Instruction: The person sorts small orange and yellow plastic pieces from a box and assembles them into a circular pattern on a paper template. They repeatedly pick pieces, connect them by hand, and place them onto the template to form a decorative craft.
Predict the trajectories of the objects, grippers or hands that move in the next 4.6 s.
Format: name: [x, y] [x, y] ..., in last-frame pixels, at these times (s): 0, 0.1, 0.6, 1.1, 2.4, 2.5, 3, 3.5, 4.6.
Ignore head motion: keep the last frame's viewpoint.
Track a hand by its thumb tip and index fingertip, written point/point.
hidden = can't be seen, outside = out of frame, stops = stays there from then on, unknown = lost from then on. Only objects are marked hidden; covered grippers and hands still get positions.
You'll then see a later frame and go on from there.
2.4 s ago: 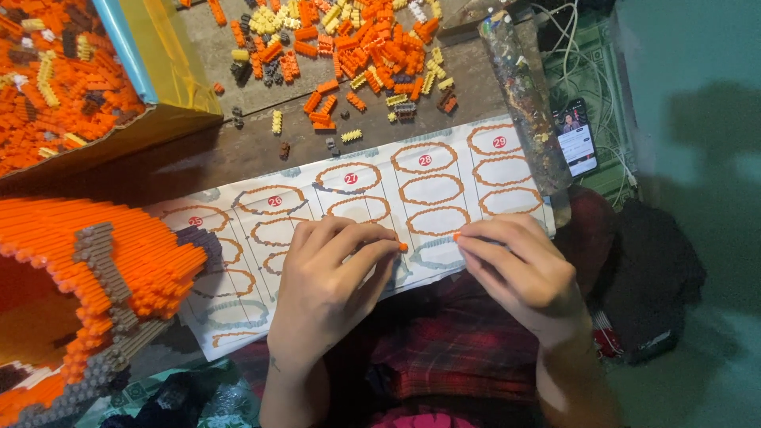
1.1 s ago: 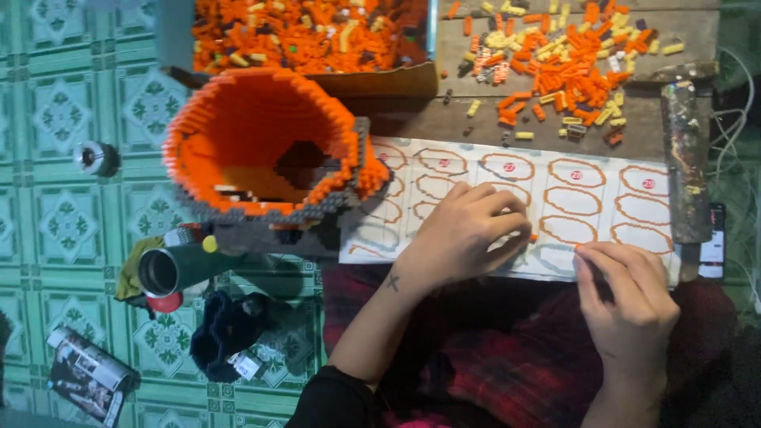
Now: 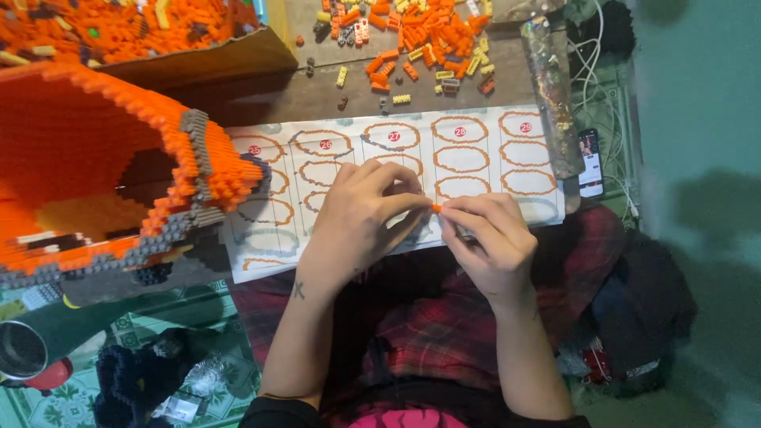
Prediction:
curved strip of joined orange bricks: [433, 208] [433, 208] [432, 205] [434, 203] hidden hidden [437, 199] [437, 195] [438, 182]
tiny orange brick: hidden hidden hidden hidden [464, 58] [470, 77] [469, 161] [441, 198] hidden
left hand: [419, 208]/[426, 207] [420, 209]/[428, 204] [417, 203]/[430, 199] [419, 200]/[427, 193] [423, 214]/[436, 195] [429, 209]/[435, 195] [420, 213]/[432, 195] [421, 211]/[432, 190] [421, 192]/[421, 179]
right hand: [445, 211]/[441, 210] [443, 211]/[440, 210] [444, 207]/[440, 211] [482, 208]/[477, 205] [470, 63]/[471, 51] [478, 85]/[475, 76] [476, 180]/[470, 160] [451, 214]/[447, 195] [480, 158]/[473, 132]

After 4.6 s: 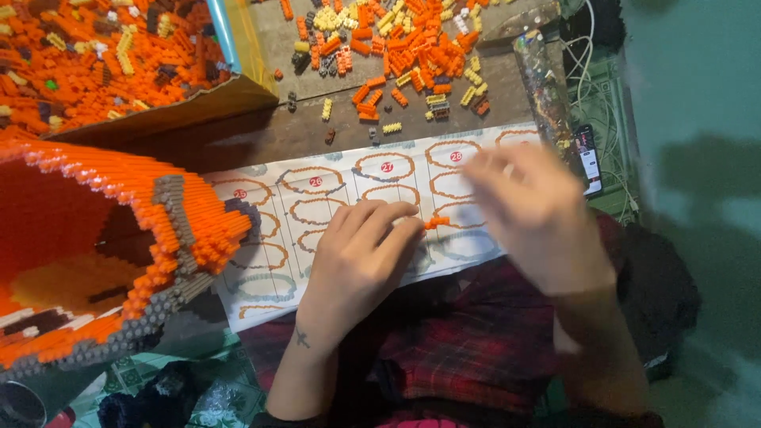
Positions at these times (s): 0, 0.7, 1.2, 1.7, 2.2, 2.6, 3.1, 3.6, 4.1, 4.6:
curved strip of joined orange bricks: [434, 222] [384, 227] [394, 232] [422, 248] [445, 251] stops
tiny orange brick: hidden hidden [487, 183] [492, 236] [452, 247] [450, 247] [451, 245] [444, 244] [444, 249] hidden
left hand: [418, 234]/[416, 222] [381, 238]/[381, 223] [394, 249]/[391, 232] [425, 266]/[421, 238] [442, 272]/[439, 245] [441, 271]/[441, 246] [440, 271]/[441, 245] [434, 255]/[441, 244] [431, 255]/[439, 249] [438, 262]/[440, 252]
right hand: [477, 191]/[468, 168] [446, 91]/[443, 88] [497, 198]/[501, 178] [496, 252]/[503, 226] [456, 267]/[462, 241] [456, 266]/[459, 241] [455, 264]/[459, 238] [443, 255]/[452, 243] [445, 255]/[447, 245] [452, 259]/[455, 245]

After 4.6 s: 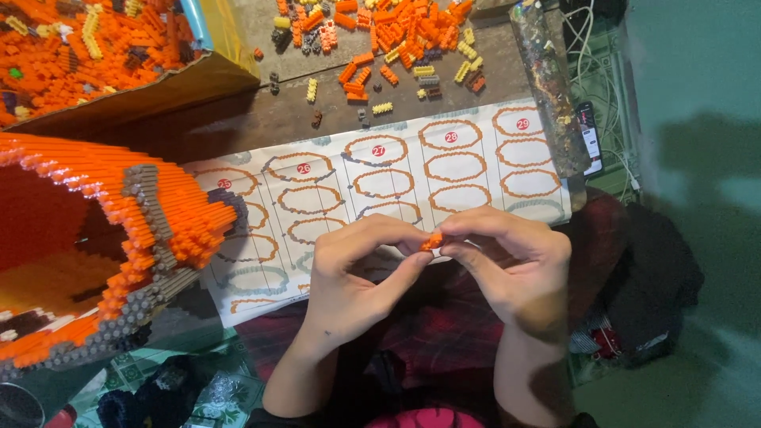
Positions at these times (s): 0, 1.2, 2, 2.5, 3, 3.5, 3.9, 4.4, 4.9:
curved strip of joined orange bricks: [432, 241] [395, 230] [414, 225] [419, 234] [421, 243] [411, 243] stops
left hand: [428, 253]/[430, 243] [404, 235]/[390, 210] [408, 244]/[411, 224] [400, 260]/[408, 235] [407, 270]/[413, 248] [423, 293]/[437, 277] [421, 290]/[434, 273] [359, 419]/[388, 394] [22, 30]/[67, 19]
right hand: [444, 250]/[446, 234] [555, 198]/[563, 181] [489, 138]/[480, 113] [424, 63]/[404, 27] [459, 88]/[457, 62] [424, 91]/[414, 47] [437, 180]/[428, 149] [416, 188]/[410, 139] [420, 184]/[406, 146]

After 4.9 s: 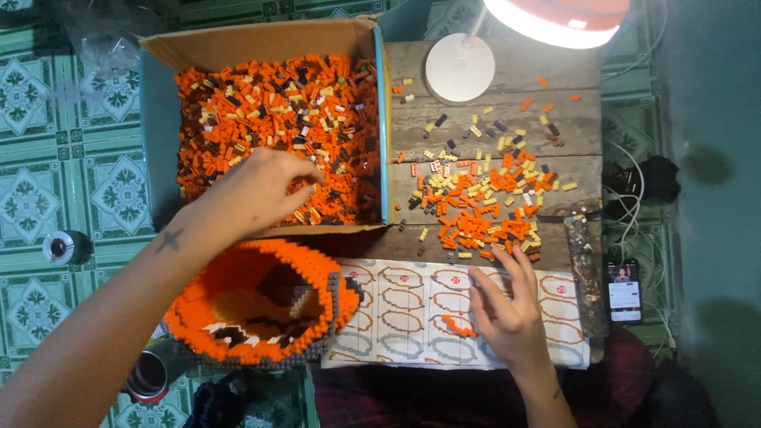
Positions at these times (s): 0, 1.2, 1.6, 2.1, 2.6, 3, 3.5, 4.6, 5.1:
small handful of orange bricks: hidden hidden hidden hidden [302, 145] [231, 107] [202, 103] hidden hidden
left hand: [304, 188]/[317, 178] [291, 127]/[287, 128] [303, 157]/[295, 150] [287, 143]/[293, 145] [296, 150]/[292, 152] [219, 106]/[227, 104] [199, 93]/[172, 127] [267, 88]/[278, 97] [164, 117]/[170, 144]
right hand: [475, 294]/[471, 269] [477, 292]/[476, 271] [477, 293]/[474, 272] [478, 292]/[476, 271] [477, 292]/[475, 270] [478, 287]/[478, 270] [477, 292]/[473, 268] [476, 300]/[477, 267] [387, 230]/[363, 202]

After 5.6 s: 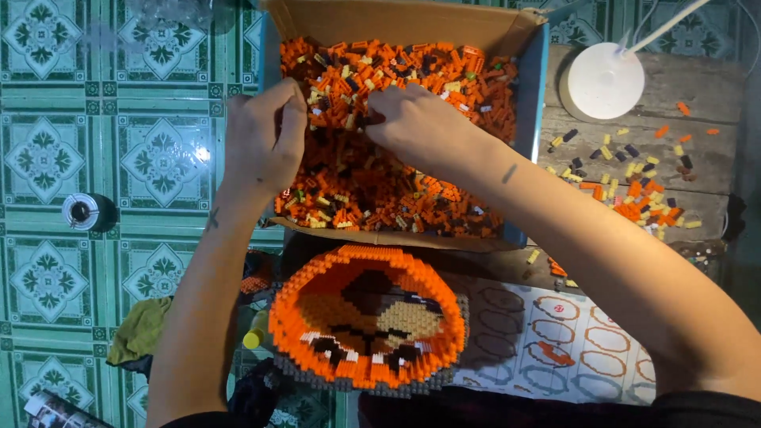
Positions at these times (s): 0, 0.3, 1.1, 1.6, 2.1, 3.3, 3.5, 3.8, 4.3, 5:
small handful of orange bricks: hidden hidden hidden hidden hidden [377, 130] [383, 116] [385, 117] [412, 121] [384, 139]
right hand: [386, 136]/[390, 133] [379, 139]/[387, 133] [392, 127]/[401, 129] [385, 128]/[365, 119] [405, 133]/[411, 137] [387, 133]/[378, 123] [390, 117]/[384, 120] [399, 120]/[390, 120] [404, 105]/[394, 128] [383, 151]/[380, 151]

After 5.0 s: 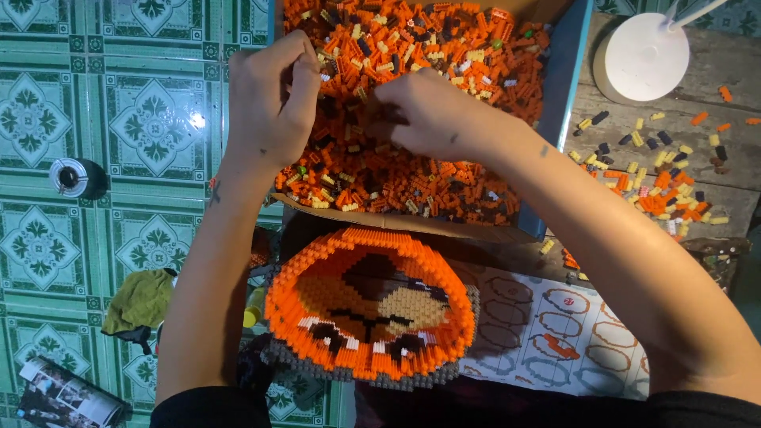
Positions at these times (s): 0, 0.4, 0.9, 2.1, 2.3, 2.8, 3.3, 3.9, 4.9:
small handful of orange bricks: [399, 115] [380, 126] hidden hidden hidden [383, 88] hidden hidden hidden
left hand: [311, 62]/[314, 90] [310, 60]/[314, 89] [316, 59]/[317, 90] [312, 61]/[314, 89] [313, 61]/[315, 90] [311, 60]/[314, 87] [314, 62]/[314, 90] [568, 361]/[556, 360] outside/[624, 422]
right hand: [394, 127]/[391, 127] [376, 122]/[381, 147] [399, 137]/[382, 129] [403, 123]/[392, 117] [407, 127]/[390, 114] [408, 112]/[405, 111] [403, 127]/[396, 99] [572, 293]/[545, 329] [534, 343]/[535, 346]

